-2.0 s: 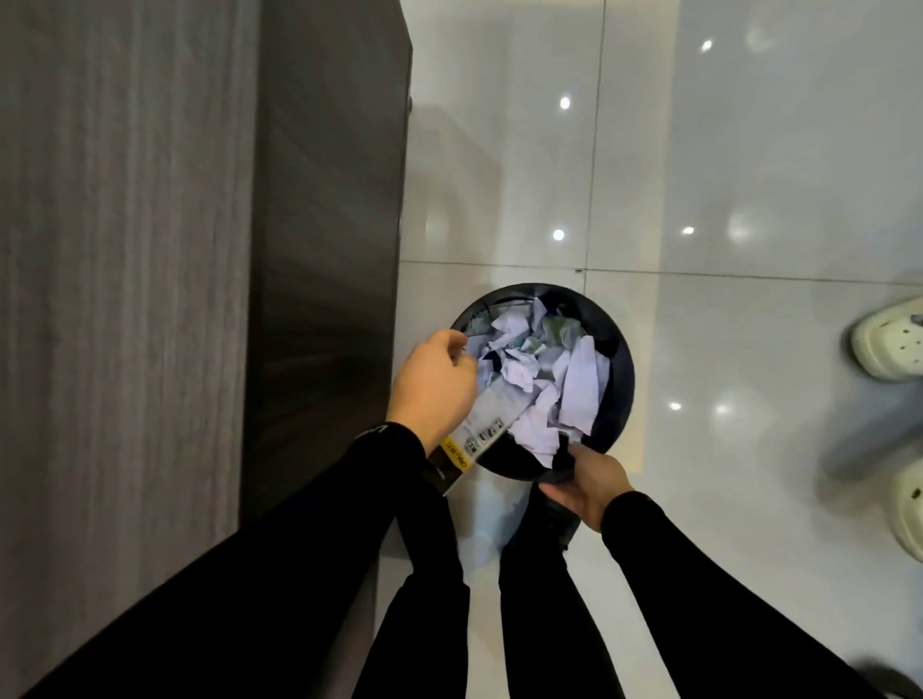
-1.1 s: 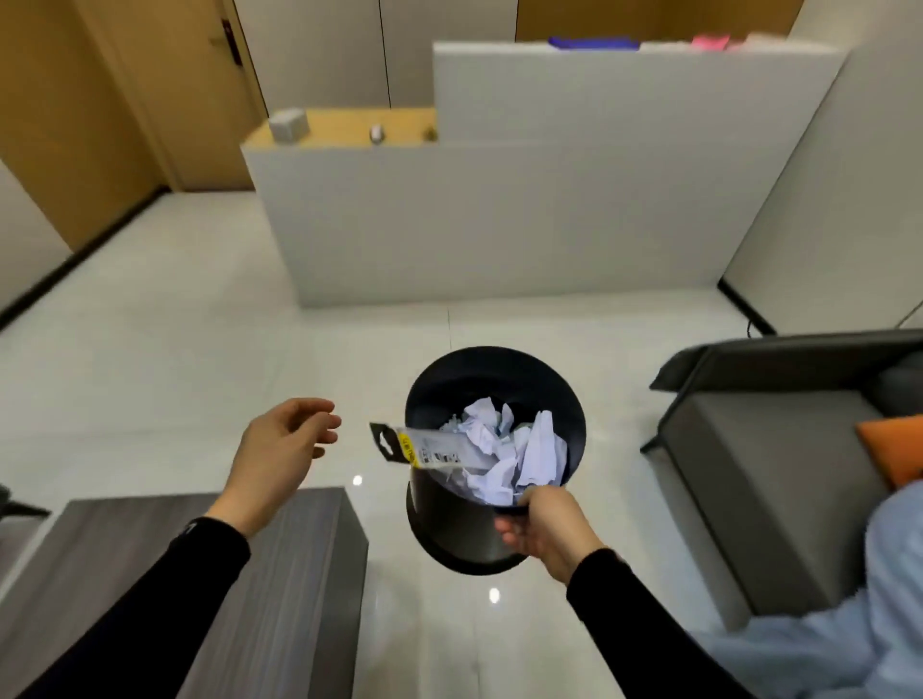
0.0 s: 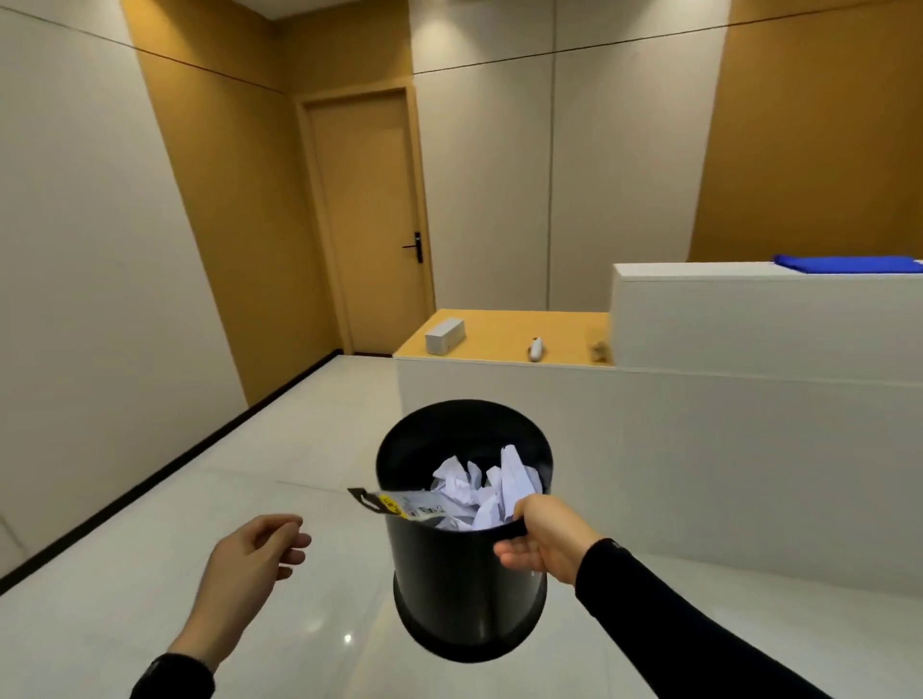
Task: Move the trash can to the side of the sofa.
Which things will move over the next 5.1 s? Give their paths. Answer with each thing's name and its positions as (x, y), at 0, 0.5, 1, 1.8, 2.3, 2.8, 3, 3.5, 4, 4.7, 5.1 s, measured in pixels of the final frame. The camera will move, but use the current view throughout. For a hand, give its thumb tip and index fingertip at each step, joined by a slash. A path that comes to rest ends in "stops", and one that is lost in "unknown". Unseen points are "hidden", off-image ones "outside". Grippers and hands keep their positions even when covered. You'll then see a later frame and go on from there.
black round trash can: (466, 526) (364, 428) (218, 420) outside outside outside outside hidden hidden hidden hidden
left hand: (289, 526)/(303, 523) (211, 491)/(223, 483) (67, 459)/(80, 450) outside outside outside unknown
right hand: (519, 516)/(506, 516) (396, 417)/(389, 420) (254, 407)/(247, 414) (10, 440)/outside outside outside outside unknown

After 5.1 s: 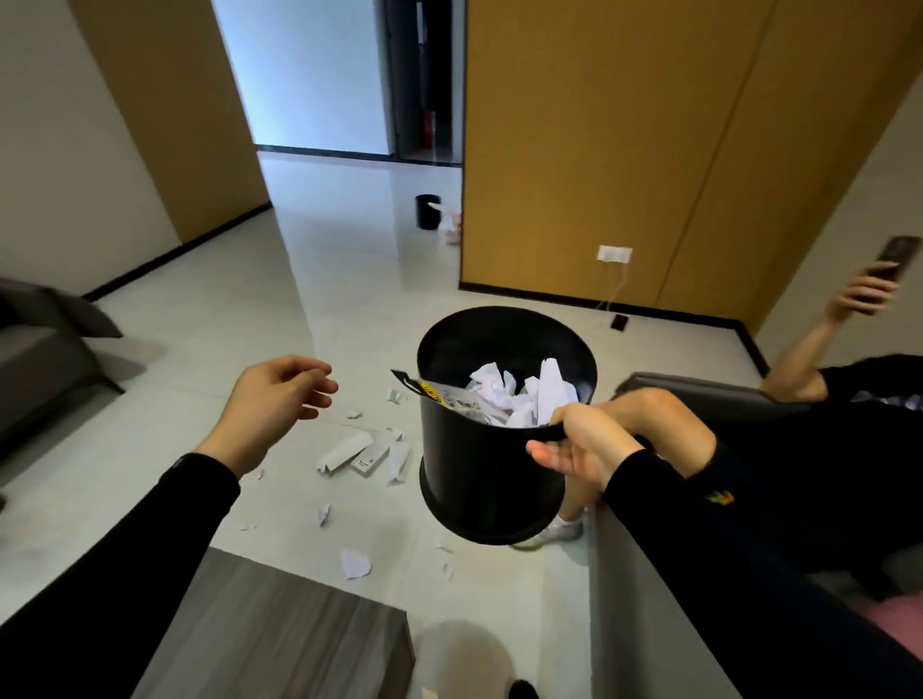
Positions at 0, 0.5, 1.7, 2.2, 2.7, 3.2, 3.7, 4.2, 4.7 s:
black round trash can: (502, 424) (434, 301) (353, 242) (328, 203) (336, 193) (370, 216) (328, 303) (284, 392) (264, 495)
left hand: (316, 372)/(332, 372) (294, 315)/(307, 311) (257, 214)/(265, 213) (260, 170)/(267, 167) (278, 156)/(282, 155) (328, 173)/(331, 175) (320, 202)/(315, 201) (331, 249)/(331, 253) (323, 366)/(316, 365)
right hand: (551, 427)/(541, 421) (475, 297)/(468, 293) (371, 222)/(367, 225) (347, 187)/(342, 183) (332, 179)/(327, 177) (338, 196)/(333, 194) (260, 260)/(272, 266) (232, 328)/(239, 320) (224, 427)/(230, 425)

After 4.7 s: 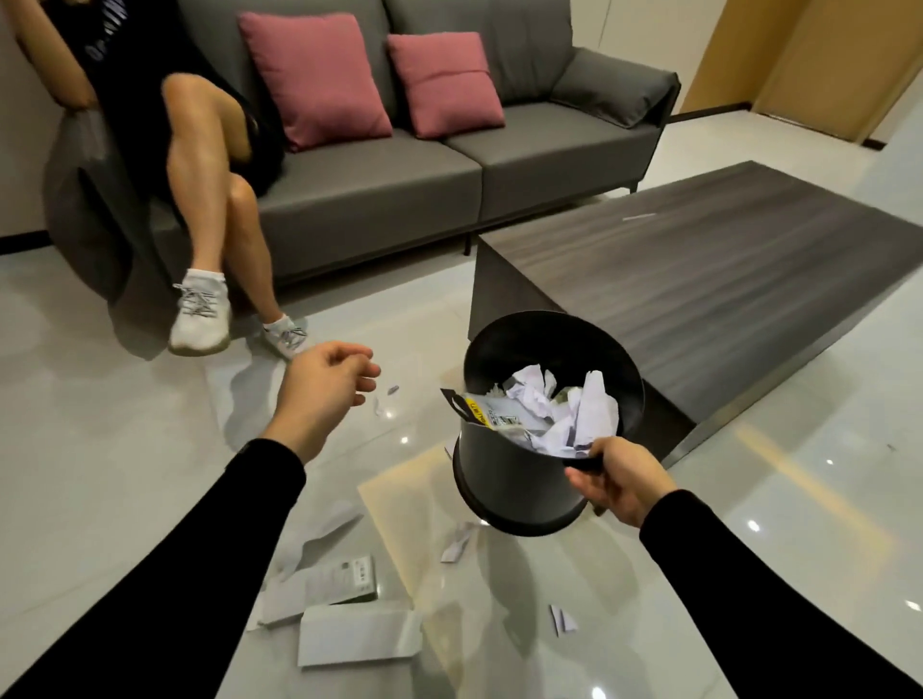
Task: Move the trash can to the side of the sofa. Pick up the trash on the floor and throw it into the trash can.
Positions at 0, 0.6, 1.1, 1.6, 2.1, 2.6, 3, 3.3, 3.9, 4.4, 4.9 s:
black round trash can: (542, 422) (558, 500) (560, 489) (556, 512) stops
white cardboard box: (358, 634) (358, 634) (358, 634) (358, 634) (358, 634) (358, 634) (344, 637) (328, 652) (280, 611) (290, 589) (294, 611)
gray box with barcode: (317, 588) (317, 588) (317, 588) (317, 588) (317, 588) (317, 588) (317, 588) (317, 588) (317, 588) (283, 607) (330, 667)
crushed blue and white paper cup: outside outside outside outside outside outside outside outside outside outside (259, 660)
small folded paper scrap: (562, 620) (562, 620) (562, 620) (562, 620) (560, 620) (487, 592) hidden hidden hidden hidden hidden
crumpled white paper wad: outside outside outside outside outside outside outside outside (180, 671) (211, 661) (242, 651)
left hand: (357, 358)/(372, 354) (443, 500)/(451, 500) (474, 529)/(483, 530) (537, 683)/(540, 660) outside/(546, 698) (446, 571)/(452, 565) (240, 602)/(226, 602) outside/(204, 693) (175, 674)/(177, 670) outside (273, 649)/(274, 641)
right hand: (589, 462)/(577, 456) (592, 544)/(585, 542) (591, 534)/(586, 536) (558, 621)/(566, 600) (558, 623)/(560, 612) (483, 597)/(476, 593) (365, 678)/(380, 609) (354, 679)/(365, 621) (298, 645)/(321, 593) (290, 619)/(319, 562) (283, 647)/(308, 617)

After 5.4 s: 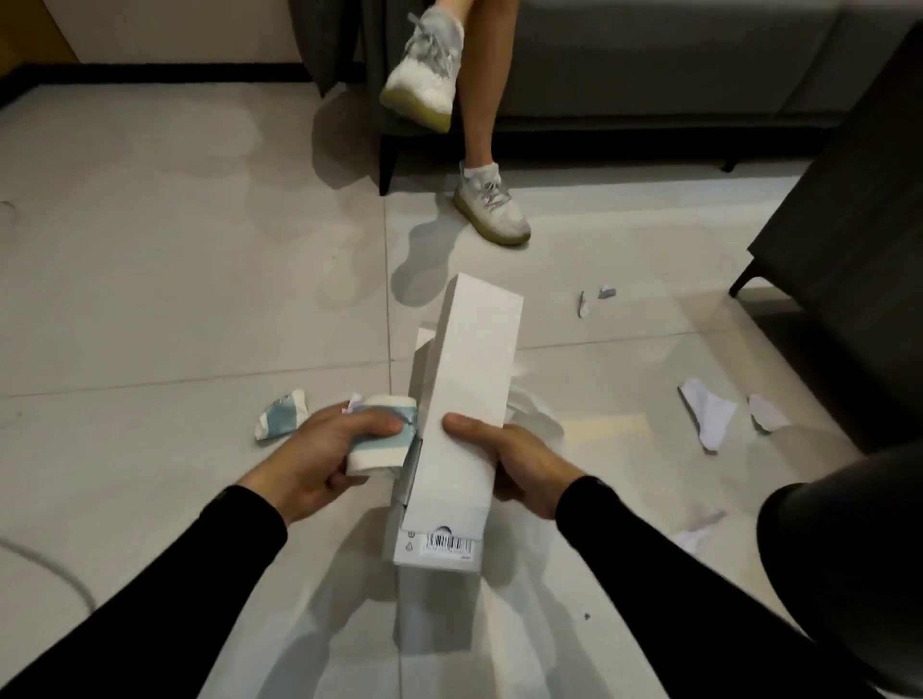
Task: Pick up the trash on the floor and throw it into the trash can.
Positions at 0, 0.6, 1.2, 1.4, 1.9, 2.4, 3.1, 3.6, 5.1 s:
white cardboard box: (464, 411) outside outside outside outside stops
gray box with barcode: (437, 542) outside outside outside outside stops
translucent white plastic sleeve: (531, 418) outside outside outside outside hidden hidden hidden hidden
crushed blue and white paper cup: (382, 434) outside outside outside outside stops
crushed blue and white paper cup: (281, 417) (281, 417) (281, 417) (281, 417) (281, 417) (281, 417) (304, 417) (554, 366) (590, 301)
crumpled white paper wad: (353, 405) outside outside outside outside hidden hidden hidden hidden
left hand: (399, 426)/(400, 425) outside outside outside (899, 215)/(911, 222) (320, 204)/(330, 212) (303, 434)/(291, 408) (555, 387)/(547, 375) (596, 309)/(586, 308)
right hand: (438, 432)/(448, 455) outside outside outside outside (582, 259)/(567, 256) (508, 366)/(498, 352) (670, 455)/(668, 439) (706, 405)/(710, 417)

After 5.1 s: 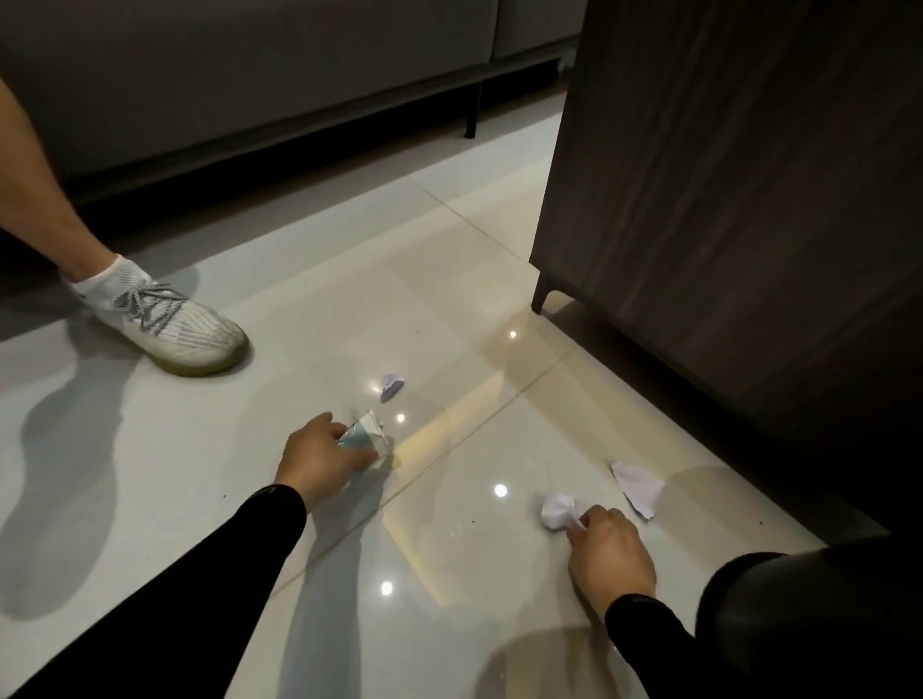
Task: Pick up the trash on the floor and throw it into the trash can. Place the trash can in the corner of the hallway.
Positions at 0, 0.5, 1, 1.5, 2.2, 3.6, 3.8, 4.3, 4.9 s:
black round trash can: (822, 613) (822, 613) (822, 613) (822, 613) (822, 613) outside hidden hidden hidden
crushed blue and white paper cup: (363, 438) (399, 409) (438, 418) outside outside hidden hidden hidden hidden
triangular white paper scrap: (564, 512) (614, 470) (580, 456) outside outside hidden hidden hidden hidden
small rounded paper scrap: (637, 489) (623, 459) (591, 435) outside hidden hidden hidden hidden hidden
left hand: (377, 453)/(363, 449) (391, 423)/(388, 414) (419, 421)/(416, 423) outside outside unknown
right hand: (575, 518)/(585, 522) (622, 493)/(629, 486) (576, 481)/(575, 473) outside unknown

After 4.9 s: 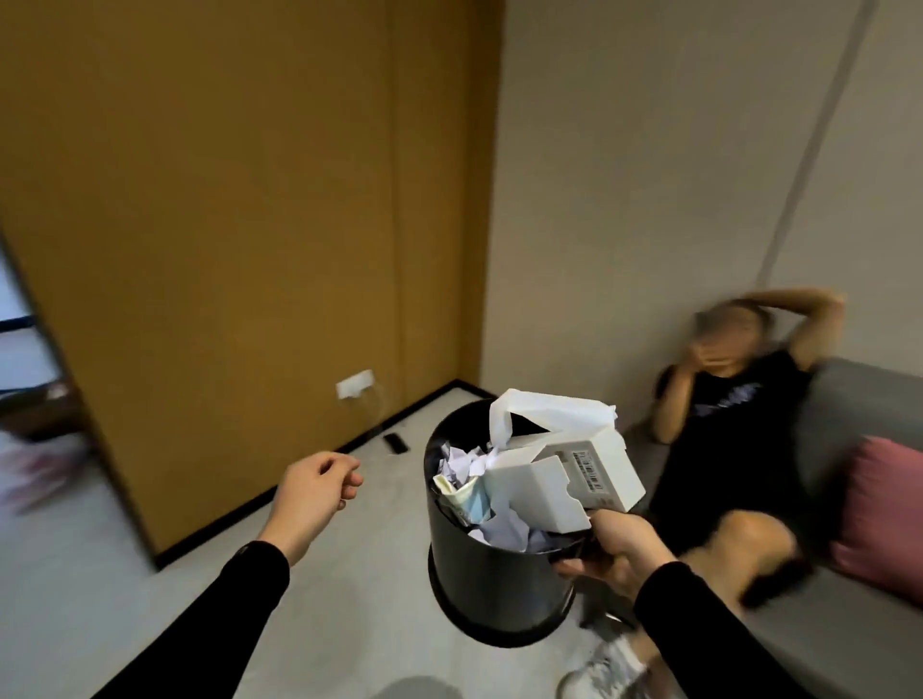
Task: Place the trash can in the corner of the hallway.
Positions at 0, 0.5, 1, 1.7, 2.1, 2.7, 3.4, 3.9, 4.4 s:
black round trash can: (508, 522) (126, 568) outside outside outside outside (10, 505) (46, 556) (59, 562)
white cardboard box: (534, 491) (139, 511) outside outside outside outside (17, 497) (55, 545) (61, 558)
gray box with barcode: (584, 467) (154, 469) outside outside outside outside outside (30, 504) (39, 518)
translucent white plastic sleeve: (549, 412) (98, 434) outside outside outside outside (25, 458) (65, 511) (76, 522)
crushed blue and white paper cup: (464, 497) (27, 569) outside outside outside outside outside outside (0, 566)
left hand: (347, 461)/(360, 470) outside outside outside outside outside outside outside outside
right hand: (579, 531)/(559, 512) (155, 514)/(151, 519) outside outside outside outside outside (28, 532)/(25, 534) (38, 547)/(33, 545)

